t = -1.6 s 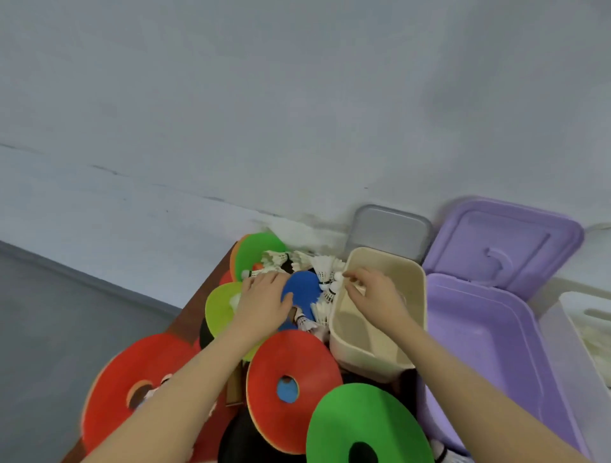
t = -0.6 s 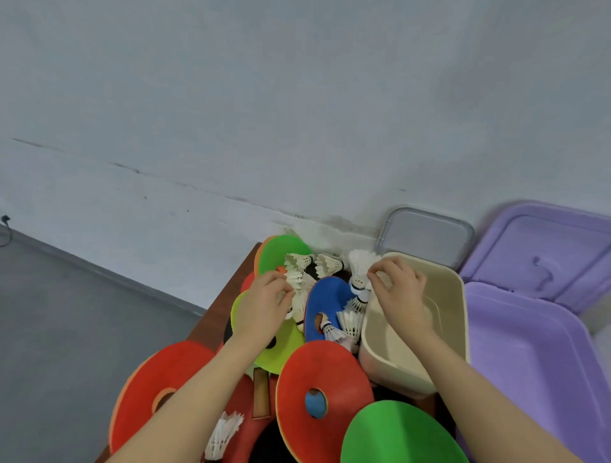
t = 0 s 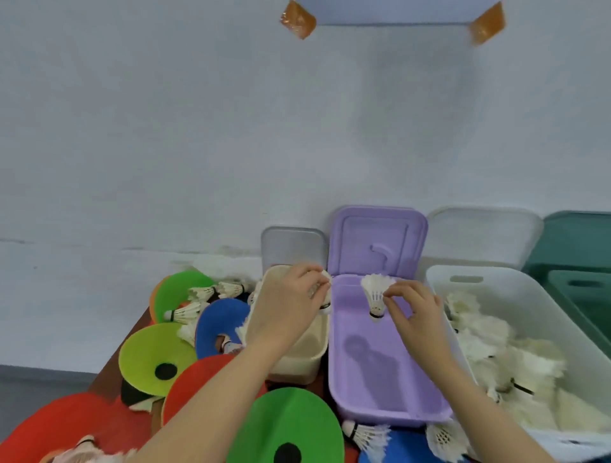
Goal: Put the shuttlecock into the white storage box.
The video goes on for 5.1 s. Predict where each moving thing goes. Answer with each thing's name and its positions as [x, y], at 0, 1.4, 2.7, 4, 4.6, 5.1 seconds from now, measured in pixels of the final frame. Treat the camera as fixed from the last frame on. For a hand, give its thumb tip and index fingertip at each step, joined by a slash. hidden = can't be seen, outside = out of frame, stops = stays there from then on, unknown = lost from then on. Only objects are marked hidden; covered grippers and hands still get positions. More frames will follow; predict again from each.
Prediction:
white shuttlecock: [186, 312] [186, 312] [197, 305] [214, 266] [450, 309] [544, 351]
white shuttlecock: [230, 289] [230, 289] [228, 290] [270, 273] [483, 317] [571, 359]
left hand: [327, 282]/[325, 284] [413, 291]/[406, 287] [200, 301]/[199, 290] [221, 267]/[217, 250] [454, 319]/[445, 295] [555, 364]/[545, 323]
right hand: [387, 301]/[384, 299] [457, 293]/[451, 288] [220, 282]/[227, 274] [272, 258]/[273, 259] [506, 313]/[502, 309] [599, 358]/[593, 356]

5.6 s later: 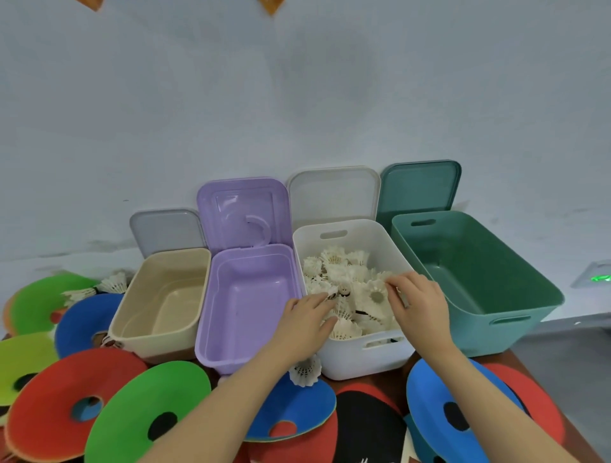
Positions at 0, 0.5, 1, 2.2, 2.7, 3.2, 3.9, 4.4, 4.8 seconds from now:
white shuttlecock: [79, 296] [79, 296] [79, 296] [80, 288] [63, 284] [69, 249] [293, 247] [332, 245] [331, 250]
white shuttlecock: [113, 284] [113, 284] [113, 284] [101, 286] [85, 278] [113, 254] [332, 254] [362, 243] [360, 245]
left hand: [335, 311]/[337, 291] [297, 305]/[299, 283] [138, 303]/[149, 286] [84, 296]/[85, 285] [69, 289]/[70, 276] [75, 259]/[86, 247] [299, 253]/[300, 242] [329, 252]/[325, 243] [314, 254]/[314, 241]
right hand: [390, 286]/[388, 285] [340, 303]/[338, 294] [207, 293]/[201, 288] [96, 288]/[101, 276] [91, 269]/[91, 271] [126, 248]/[123, 247] [345, 243]/[342, 241] [370, 245]/[368, 244] [356, 254]/[354, 250]

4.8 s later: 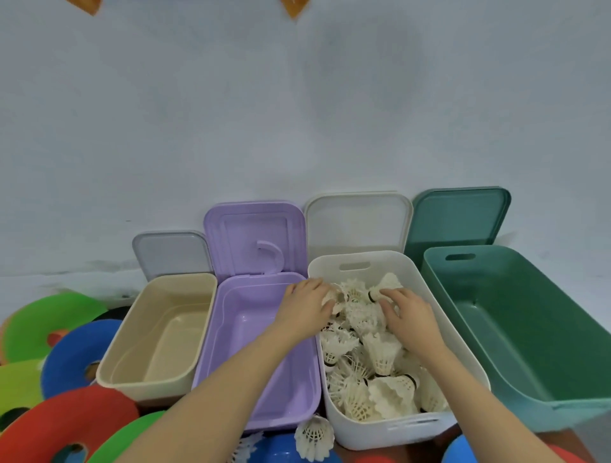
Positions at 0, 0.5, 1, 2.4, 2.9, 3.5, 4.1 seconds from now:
white shuttlecock: [47, 366] [47, 366] [47, 366] [47, 307] [49, 294] [114, 297] [341, 320]
white shuttlecock: [152, 304] [152, 304] [152, 304] [152, 304] [129, 304] [182, 303] [394, 314]
left hand: [332, 296]/[332, 279] [245, 312]/[248, 286] [93, 338]/[103, 314] [54, 313]/[57, 311] [52, 300]/[64, 300] [114, 296]/[123, 290] [346, 322]/[343, 322]
right hand: [382, 298]/[379, 291] [294, 316]/[291, 307] [152, 331]/[154, 327] [135, 311]/[144, 302] [114, 302]/[120, 297] [176, 318]/[164, 302] [415, 319]/[408, 296]

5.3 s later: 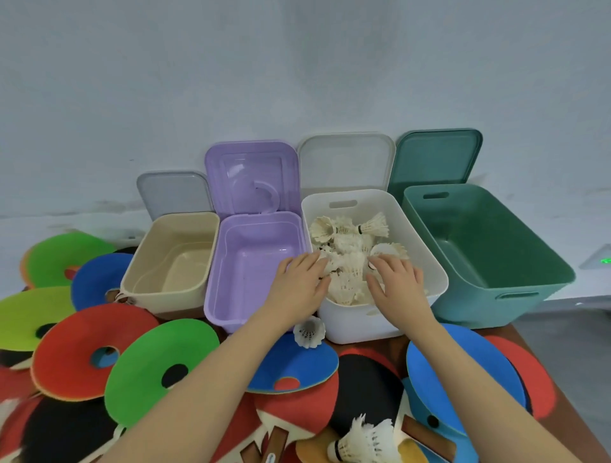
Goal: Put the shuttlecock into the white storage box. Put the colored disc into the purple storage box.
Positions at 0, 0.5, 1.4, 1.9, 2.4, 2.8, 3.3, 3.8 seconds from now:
blue disc stacked on a lime disc: [465, 377] [465, 377] [460, 378] [465, 379] [424, 385] [429, 392] [427, 409] [440, 417]
orange disc stacked on a green disc: [353, 452] [353, 452] [353, 452] [353, 452] [353, 452] [367, 457] outside outside
left hand: [327, 272]/[327, 250] [287, 333]/[289, 307] [435, 390]/[408, 347] [423, 381]/[417, 341] [360, 422]/[344, 399] [337, 458]/[303, 444] outside outside
right hand: [369, 273]/[369, 258] [346, 343]/[344, 327] [500, 380]/[511, 350] [521, 381]/[509, 348] [482, 400]/[478, 367] [491, 418]/[494, 387] [487, 441]/[489, 408] [504, 453]/[504, 417]

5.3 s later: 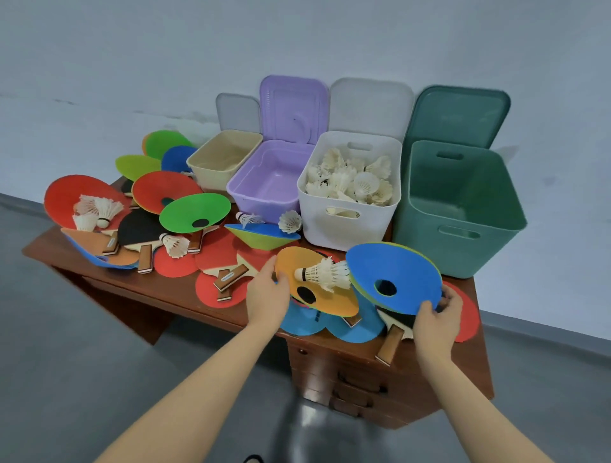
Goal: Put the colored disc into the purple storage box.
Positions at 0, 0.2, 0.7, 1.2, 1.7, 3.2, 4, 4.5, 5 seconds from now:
blue disc stacked on a lime disc: [393, 278] [412, 284] [406, 275] [364, 266] [313, 268] [286, 173] [279, 186] stops
orange disc stacked on a green disc: [315, 282] [328, 272] [311, 258] [280, 248] [266, 238] [274, 194] [253, 185] stops
white shuttlecock: [315, 274] [315, 274] [315, 274] [315, 274] [315, 274] [315, 274] [315, 274] [315, 274] [338, 280]
white shuttlecock: [338, 275] [338, 275] [338, 275] [338, 275] [338, 275] [338, 275] [338, 275] [338, 275] [352, 281]
left hand: [282, 270]/[282, 254] [299, 258]/[301, 245] [289, 244]/[287, 224] [246, 249]/[241, 226] [258, 245]/[256, 230] [253, 155]/[256, 145] [256, 182]/[265, 171] [323, 251]/[334, 235] [339, 282]/[345, 260]
right hand: [428, 305]/[439, 287] [450, 308]/[463, 290] [450, 301]/[461, 279] [403, 287]/[411, 266] [345, 274]/[350, 258] [304, 157]/[303, 148] [293, 196]/[295, 194] [341, 289]/[350, 261] [347, 292]/[352, 272]

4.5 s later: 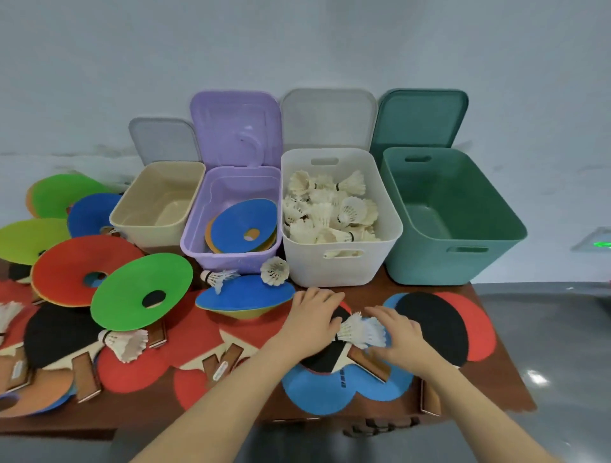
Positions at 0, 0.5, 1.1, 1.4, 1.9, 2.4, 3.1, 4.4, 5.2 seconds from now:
white shuttlecock: [349, 329] [353, 332] [348, 263] [346, 198] [336, 219] hidden hidden hidden hidden
white shuttlecock: [372, 332] [376, 336] [388, 282] [392, 210] [369, 222] [343, 228] stops
blue disc stacked on a yellow disc: [245, 296] [245, 296] [245, 296] [245, 296] [245, 296] [245, 296] [244, 298] [221, 337] [181, 322]
white shuttlecock: [218, 279] [218, 279] [218, 279] [218, 279] [218, 279] [218, 279] [218, 279] [218, 279] [235, 261]
left hand: [340, 312]/[343, 285] [358, 335]/[354, 305] [354, 274]/[339, 251] [344, 207]/[335, 175] [338, 228]/[333, 217] [304, 230]/[297, 212] [217, 306]/[203, 289] [170, 320]/[186, 308] [150, 278]/[160, 266]
right hand: [365, 345]/[363, 306] [370, 344]/[367, 318] [388, 291]/[385, 276] [391, 223]/[393, 206] [369, 226]/[364, 221] [349, 234]/[346, 223] [280, 300]/[286, 287] [278, 340]/[277, 329] [208, 263]/[217, 236]

